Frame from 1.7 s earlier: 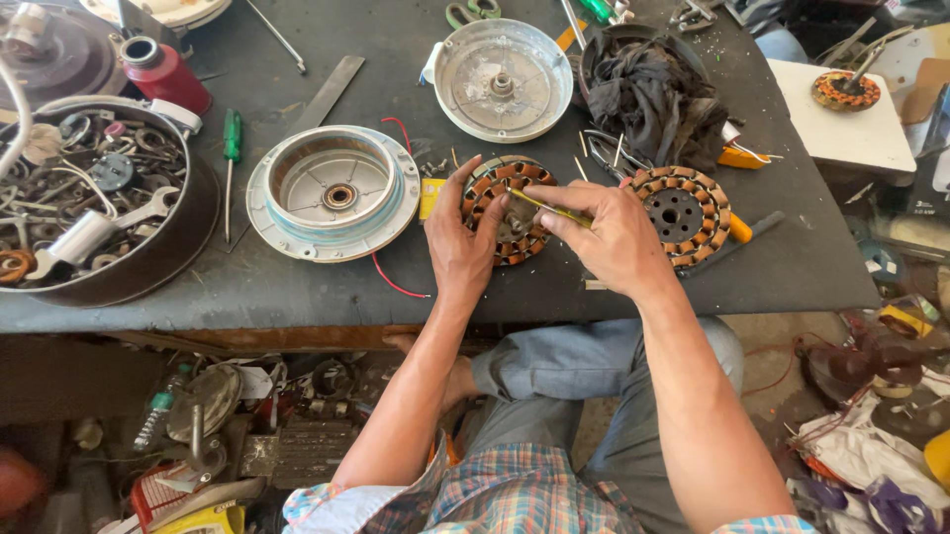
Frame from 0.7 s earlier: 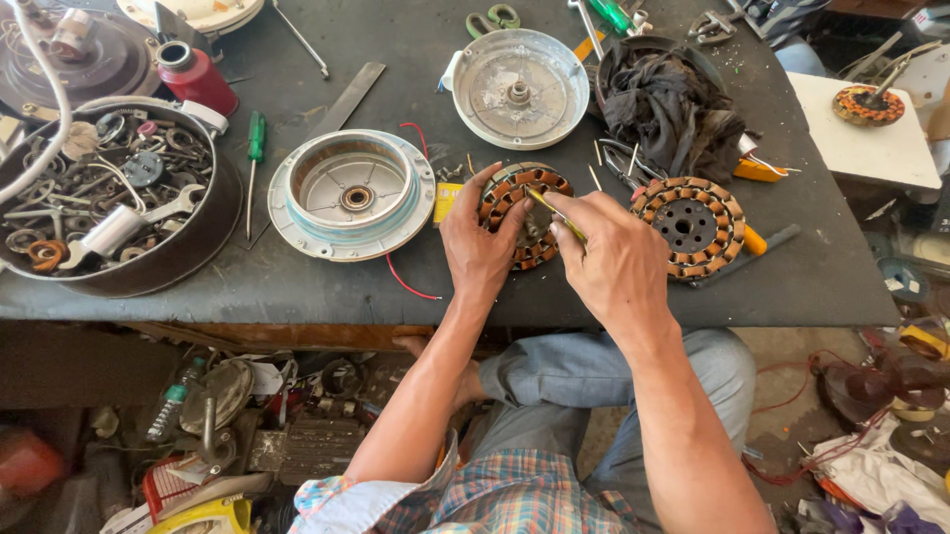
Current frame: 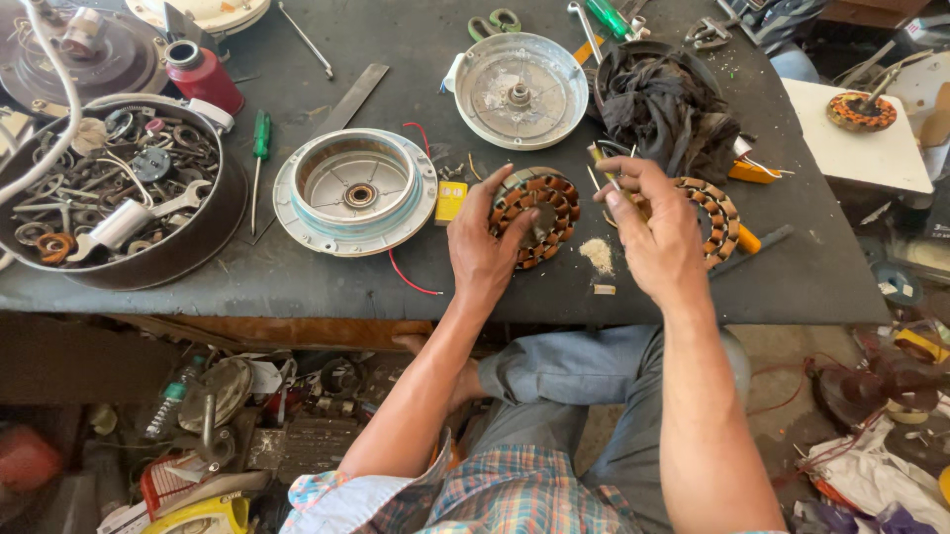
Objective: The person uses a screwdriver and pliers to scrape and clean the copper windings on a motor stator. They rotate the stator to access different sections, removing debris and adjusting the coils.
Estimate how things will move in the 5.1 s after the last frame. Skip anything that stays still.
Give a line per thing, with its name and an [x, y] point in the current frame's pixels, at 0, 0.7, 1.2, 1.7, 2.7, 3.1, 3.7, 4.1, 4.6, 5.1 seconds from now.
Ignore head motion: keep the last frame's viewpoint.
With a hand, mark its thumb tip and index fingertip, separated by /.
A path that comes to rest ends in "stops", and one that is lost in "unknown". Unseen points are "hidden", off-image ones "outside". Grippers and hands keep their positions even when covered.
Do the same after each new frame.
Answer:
copper-wound stator with steel shaft: [531, 217] [568, 300] [568, 304] [570, 297] [548, 277] [549, 278] [545, 277] [545, 275] [546, 272] [549, 266]
yellow-handled screwdriver: [612, 178] [639, 304] [629, 325] [639, 325] [617, 305] [621, 302] [598, 281] [591, 268] [600, 251] [617, 285]
left hand: [536, 213]/[509, 168] [537, 315]/[546, 252] [547, 319]/[552, 262] [542, 313]/[551, 253] [556, 332]/[551, 237] [560, 329]/[553, 241] [562, 328]/[546, 237] [565, 329]/[544, 230] [565, 323]/[558, 230] [565, 313]/[563, 232]
right hand: [601, 203]/[595, 174] [612, 324]/[619, 288] [602, 347]/[616, 298] [583, 349]/[625, 290] [577, 327]/[600, 274] [583, 317]/[594, 282] [571, 311]/[566, 289] [572, 298]/[572, 291] [578, 295]/[583, 284] [578, 320]/[581, 295]

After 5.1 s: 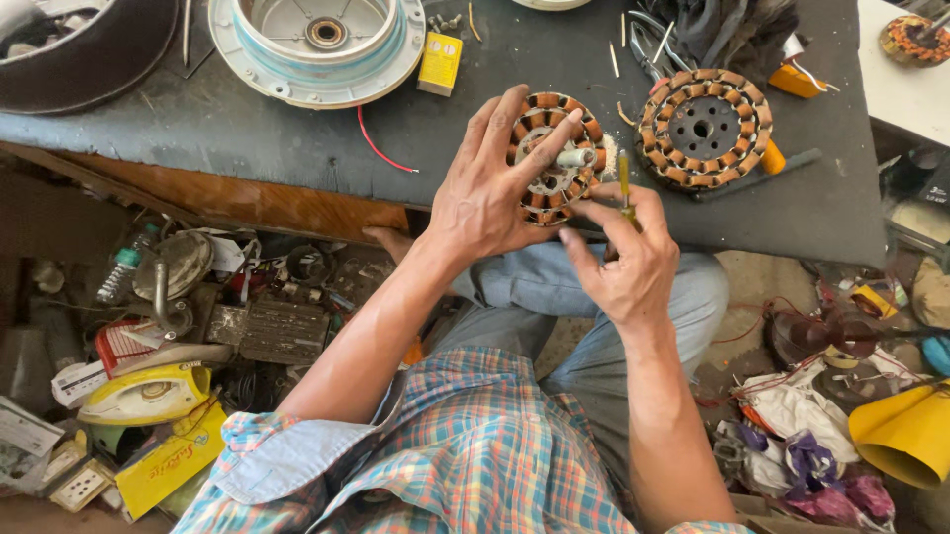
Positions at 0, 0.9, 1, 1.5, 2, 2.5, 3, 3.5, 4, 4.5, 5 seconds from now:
copper-wound stator with steel shaft: [548, 159] [546, 160] [547, 158] [555, 156] [554, 154] [553, 152] [557, 155] [571, 188] [558, 223] [539, 158] [540, 106]
yellow-handled screwdriver: [626, 193] [629, 220] [629, 216] [640, 183] [665, 189] [661, 151] [632, 197] [636, 220] [602, 227] [576, 168] [605, 124]
left hand: [557, 221]/[575, 112] [550, 222]/[577, 113] [554, 223]/[577, 112] [564, 215]/[578, 112] [559, 222]/[579, 114] [559, 224]/[579, 107] [572, 197]/[561, 72] [572, 221]/[568, 90] [566, 241]/[551, 129] [546, 179]/[530, 54] [552, 126]/outside
right hand: [571, 231]/[581, 200] [574, 238]/[581, 226] [573, 232]/[580, 221] [580, 209]/[591, 200] [599, 215]/[609, 210] [630, 186]/[629, 164] [611, 201]/[623, 172] [595, 230]/[635, 181] [565, 241]/[605, 190] [549, 169]/[575, 127] [562, 138]/[618, 78]

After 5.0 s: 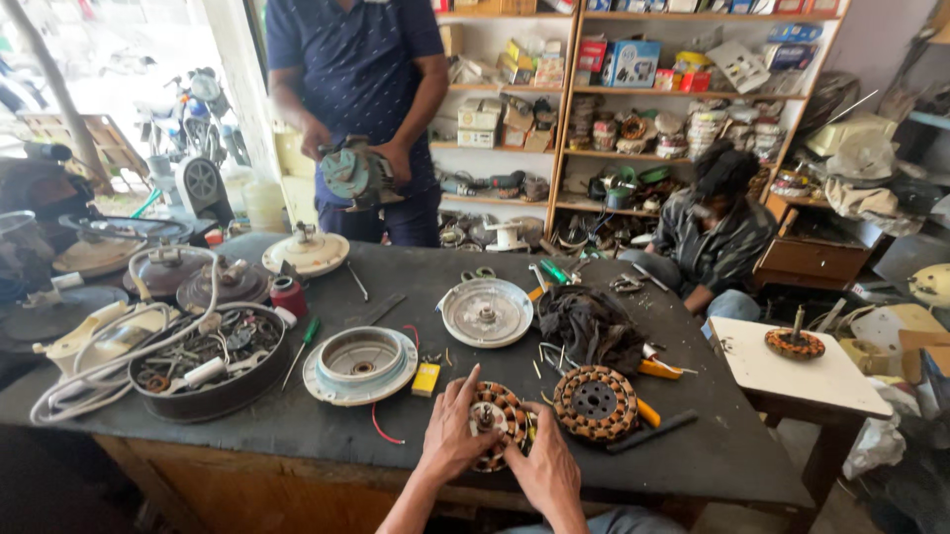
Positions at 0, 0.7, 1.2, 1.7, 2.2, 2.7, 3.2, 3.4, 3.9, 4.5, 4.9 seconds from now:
yellow-handled screwdriver: [530, 432] [543, 439] [518, 443] [516, 438] [524, 445] [523, 468] [522, 469] [521, 469] [537, 473] [537, 461] [537, 452]
left hand: [498, 435]/[473, 362] [503, 439]/[477, 373] [503, 446]/[478, 381] [504, 445]/[479, 379] [505, 450]/[478, 380] [506, 450]/[480, 383] [507, 450]/[480, 384] [507, 450]/[480, 384] [507, 451]/[481, 383] [502, 450]/[479, 380] [496, 437]/[471, 371]
right hand: [505, 442]/[531, 406] [531, 440]/[536, 419] [517, 469]/[506, 446] [519, 466]/[517, 446] [521, 462]/[516, 445] [531, 486]/[522, 464] [531, 487]/[521, 464] [531, 486]/[521, 464] [531, 476]/[522, 459] [530, 458]/[519, 450] [542, 462]/[536, 438]

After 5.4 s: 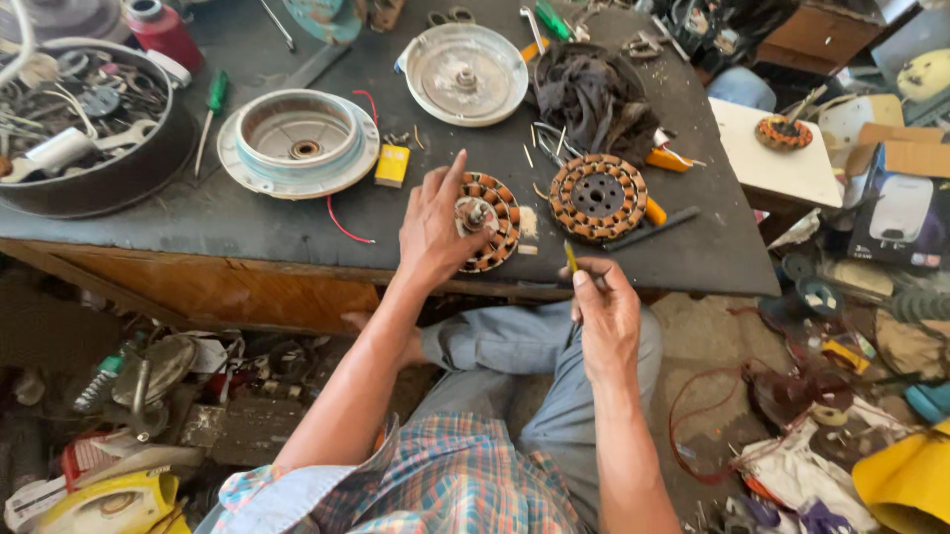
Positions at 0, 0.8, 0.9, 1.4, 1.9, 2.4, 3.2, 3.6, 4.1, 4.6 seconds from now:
yellow-handled screwdriver: [572, 264] [635, 242] [643, 240] [681, 227] [679, 214] [686, 217] [536, 256] [525, 253] stops
right hand: [579, 272]/[573, 260] [663, 214]/[650, 213] [646, 216]/[637, 209] [700, 216]/[682, 217] [695, 196]/[684, 197] [701, 201]/[688, 205] [543, 275]/[545, 254] [531, 268]/[528, 249] stops

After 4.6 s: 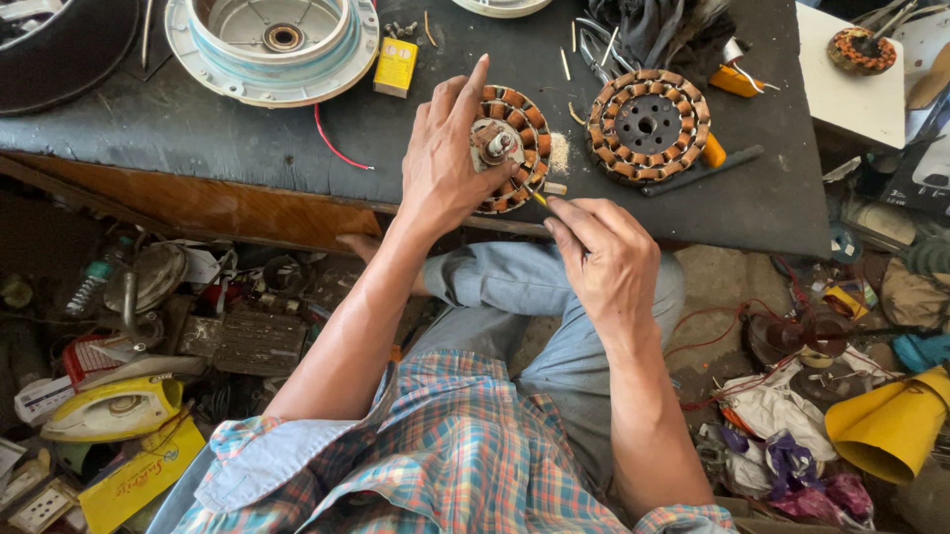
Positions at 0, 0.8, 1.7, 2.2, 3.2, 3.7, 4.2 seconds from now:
yellow-handled screwdriver: [545, 203] [555, 206] [555, 195] [572, 189] [575, 107] [562, 108] [561, 108]
right hand: [549, 225]/[556, 200] [554, 212]/[557, 190] [557, 208]/[559, 192] [571, 198]/[566, 172] [567, 118]/[587, 62] [551, 119]/[566, 62] [544, 121]/[563, 65]

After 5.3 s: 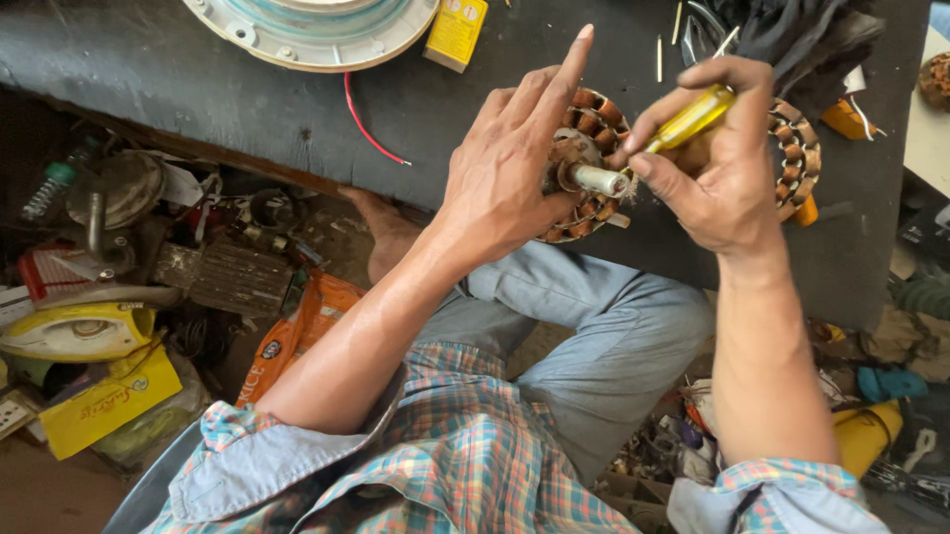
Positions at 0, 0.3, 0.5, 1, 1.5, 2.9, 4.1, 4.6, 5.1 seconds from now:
copper-wound stator with steel shaft: [570, 165] [570, 165] [570, 164] [570, 166] [568, 171] [562, 175] [585, 176] stops
yellow-handled screwdriver: [675, 131] [679, 140] [680, 144] [686, 153] [702, 171] [616, 161] [737, 258] [672, 268] [654, 266]
left hand: [564, 200]/[578, 32] [564, 201]/[580, 33] [568, 202]/[581, 36] [566, 201]/[582, 35] [569, 204]/[584, 38] [553, 203]/[585, 36] [553, 191]/[582, 52] [555, 182]/[570, 66] [550, 174]/[566, 69]
right hand: [630, 158]/[688, 84] [635, 164]/[698, 96] [636, 168]/[702, 102] [642, 172]/[710, 111] [665, 176]/[743, 151] [592, 217]/[598, 81] [768, 249]/[733, 241] [661, 260]/[670, 254] [648, 263]/[657, 255]

